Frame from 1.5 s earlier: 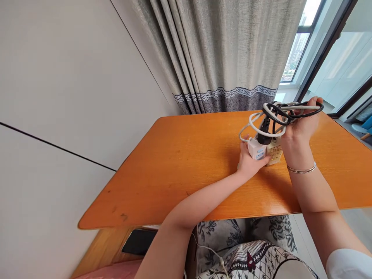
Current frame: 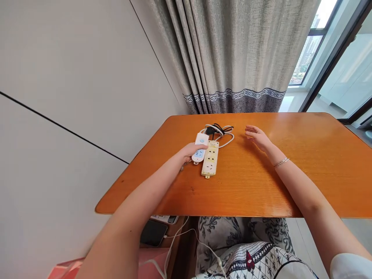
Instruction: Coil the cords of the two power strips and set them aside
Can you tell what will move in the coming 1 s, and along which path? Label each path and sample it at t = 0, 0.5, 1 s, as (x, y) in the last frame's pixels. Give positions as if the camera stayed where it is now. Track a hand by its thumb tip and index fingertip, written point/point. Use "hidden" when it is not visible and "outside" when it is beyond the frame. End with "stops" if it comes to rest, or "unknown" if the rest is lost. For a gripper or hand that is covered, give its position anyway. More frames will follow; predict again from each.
white and yellow power strips with coiled cords: (207, 150) (172, 148) (171, 149)
left hand: (211, 149)/(208, 146) (175, 145)/(171, 147) (183, 142)/(167, 139)
right hand: (245, 133)/(245, 127) (242, 138)/(244, 137) (241, 139)/(243, 139)

